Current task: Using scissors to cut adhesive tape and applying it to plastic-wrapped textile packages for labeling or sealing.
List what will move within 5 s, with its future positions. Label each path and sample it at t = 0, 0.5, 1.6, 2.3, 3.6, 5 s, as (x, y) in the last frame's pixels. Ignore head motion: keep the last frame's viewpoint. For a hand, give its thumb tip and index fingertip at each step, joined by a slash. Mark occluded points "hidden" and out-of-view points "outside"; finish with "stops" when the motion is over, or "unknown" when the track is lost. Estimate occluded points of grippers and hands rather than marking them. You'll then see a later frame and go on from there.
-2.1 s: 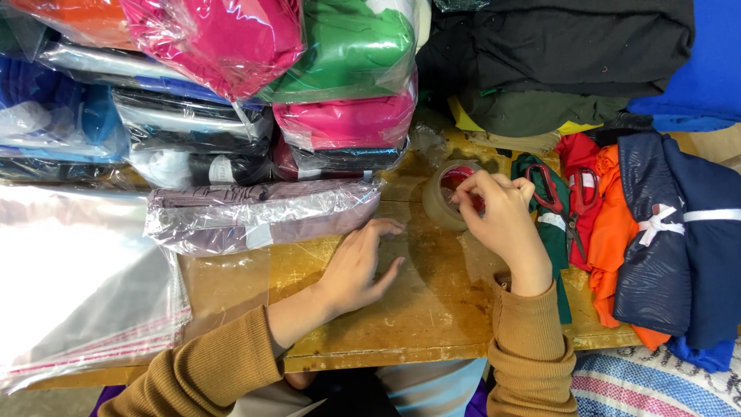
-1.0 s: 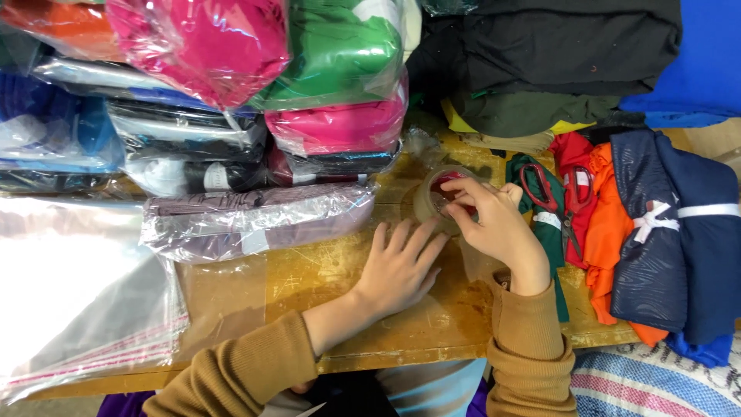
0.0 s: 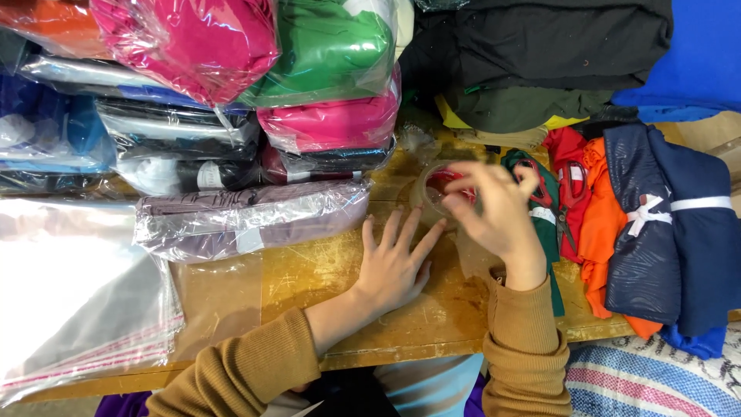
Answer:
red-handled scissors: (558, 200) (558, 200) (564, 184) (492, 221) (406, 240) (406, 242)
left hand: (424, 264)/(441, 222) (398, 248)/(402, 217) (392, 249)/(397, 245) (386, 244)/(382, 245) stops
right hand: (448, 193)/(451, 171) (507, 213)/(525, 167) (541, 179)/(588, 173) (575, 237)/(554, 167) (479, 273)/(444, 203) (473, 277)/(441, 210)

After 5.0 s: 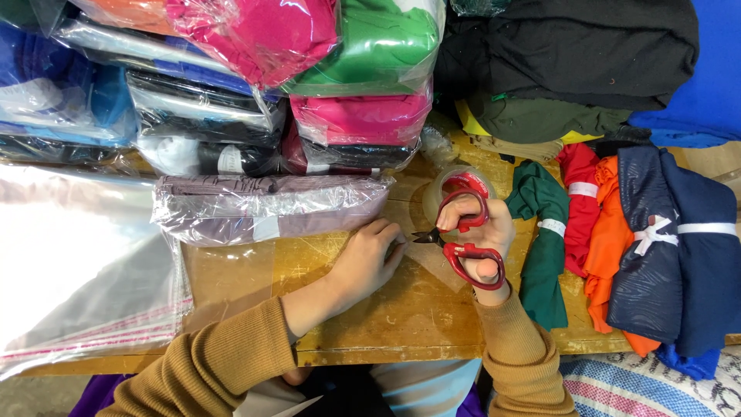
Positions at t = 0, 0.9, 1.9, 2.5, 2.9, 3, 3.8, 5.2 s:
red-handled scissors: (461, 236) (462, 239) (496, 239) (479, 238) (464, 237) (463, 237) (460, 234) (453, 235)
right hand: (492, 281)/(461, 212) (496, 269)/(468, 221) (566, 275)/(518, 214) (537, 276)/(494, 217) (509, 276)/(476, 217) (502, 274)/(472, 216) (503, 258)/(470, 212) (480, 246)/(457, 219)

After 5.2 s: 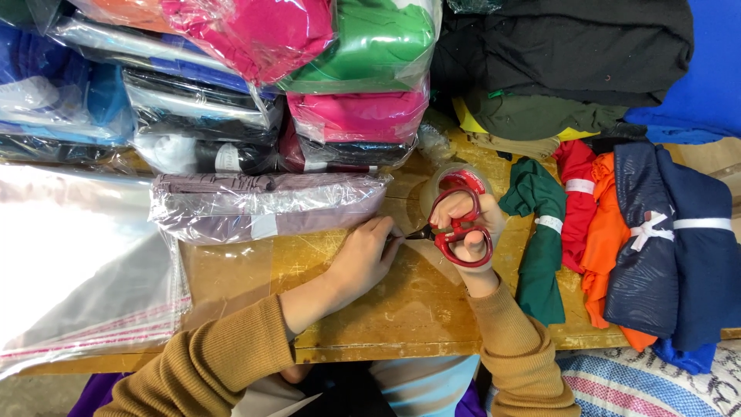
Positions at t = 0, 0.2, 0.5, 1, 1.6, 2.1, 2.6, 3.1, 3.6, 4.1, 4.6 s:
red-handled scissors: (450, 231) (450, 232) (452, 230) (588, 215) (606, 220) stops
left hand: (399, 242)/(397, 237) (399, 241)/(397, 238) (401, 236)/(398, 231) (401, 236)/(396, 219) (403, 242)/(394, 215) (404, 249)/(399, 223) (420, 258)/(414, 221) (443, 270)/(426, 205) (429, 223)/(434, 188) (469, 273)/(481, 251) (485, 266)/(494, 237)
right hand: (477, 242)/(454, 216) (481, 248)/(454, 218) (486, 251)/(454, 211) (621, 227)/(588, 228) (543, 190)/(549, 183) (418, 244)/(413, 245) (544, 170)/(541, 167) (540, 166)/(498, 168) (503, 186)/(516, 184) (480, 198)/(508, 197) (482, 203)/(509, 195)

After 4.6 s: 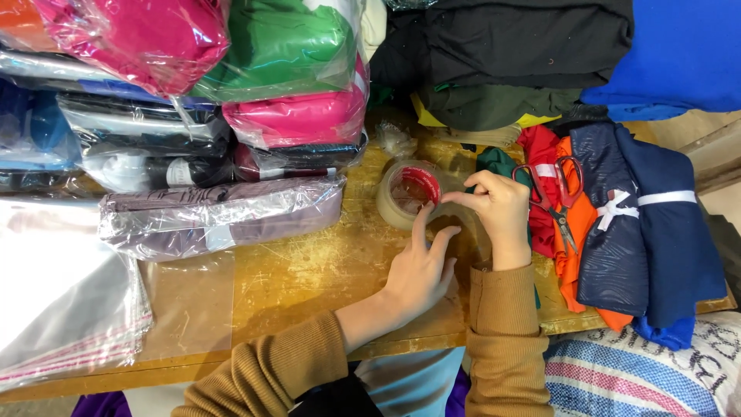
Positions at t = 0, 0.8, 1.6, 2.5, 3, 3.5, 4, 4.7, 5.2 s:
clear tape roll with red core: (411, 193) (412, 195) (427, 196) (429, 195) (428, 208) (430, 211) (428, 210) (435, 219) (432, 220)
left hand: (450, 259)/(455, 229) (440, 242)/(449, 235) (441, 238)/(451, 232) (438, 238)/(445, 239) (445, 266)/(465, 256) (378, 241)/(365, 193) (376, 216)/(372, 188) (387, 242)/(397, 220) (370, 238)/(374, 218)
right hand: (444, 196)/(470, 186) (444, 195)/(467, 184) (454, 196)/(476, 181) (485, 217)/(473, 189) (471, 198)/(455, 189) (463, 194)/(454, 184) (463, 193)/(453, 186) (457, 186)/(446, 183) (454, 255)/(454, 178)

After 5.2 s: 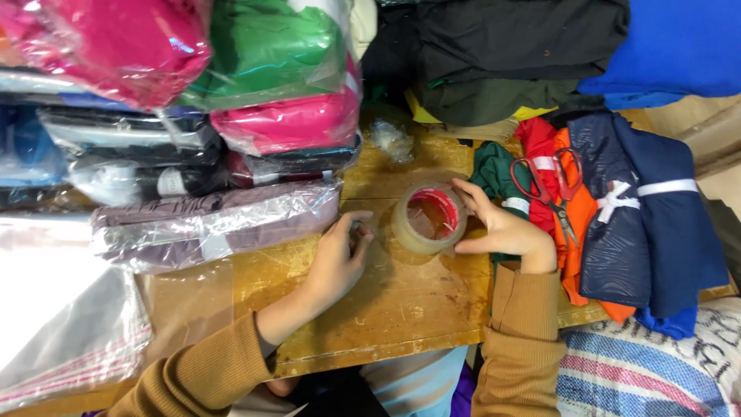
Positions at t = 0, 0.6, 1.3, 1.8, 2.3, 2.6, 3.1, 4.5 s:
clear tape roll with red core: (430, 218) (409, 195) (422, 195) (404, 184) stops
red-handled scissors: (553, 195) (553, 195) (553, 195) (550, 183) (589, 166) (599, 199) (664, 224) (380, 226)
left hand: (368, 239)/(371, 218) (372, 238)/(371, 217) (363, 246)/(360, 230) (365, 248)/(360, 238) (364, 249)/(362, 248) stops
right hand: (453, 253)/(451, 174) (420, 246)/(444, 157) (432, 232)/(435, 159) (526, 182)/(557, 161) (569, 160)/(596, 153) (562, 197)/(643, 185) (710, 236)/(688, 246) (412, 268)/(382, 190)

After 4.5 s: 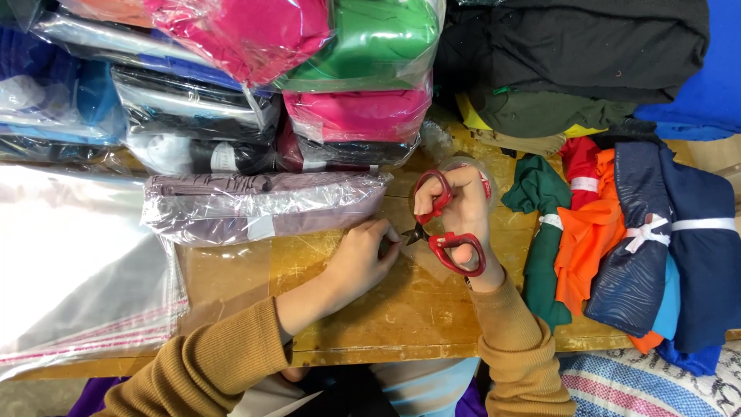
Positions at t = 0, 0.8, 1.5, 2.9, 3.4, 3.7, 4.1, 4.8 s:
red-handled scissors: (438, 227) (441, 229) (449, 225) (462, 241) (465, 244) (449, 244) (442, 241) (438, 237)
right hand: (468, 274)/(439, 191) (460, 258)/(449, 198) (477, 258)/(460, 193) (497, 282)/(483, 215) (498, 290)/(488, 219) (469, 288)/(466, 219) (454, 279)/(456, 218) (446, 255)/(444, 218)

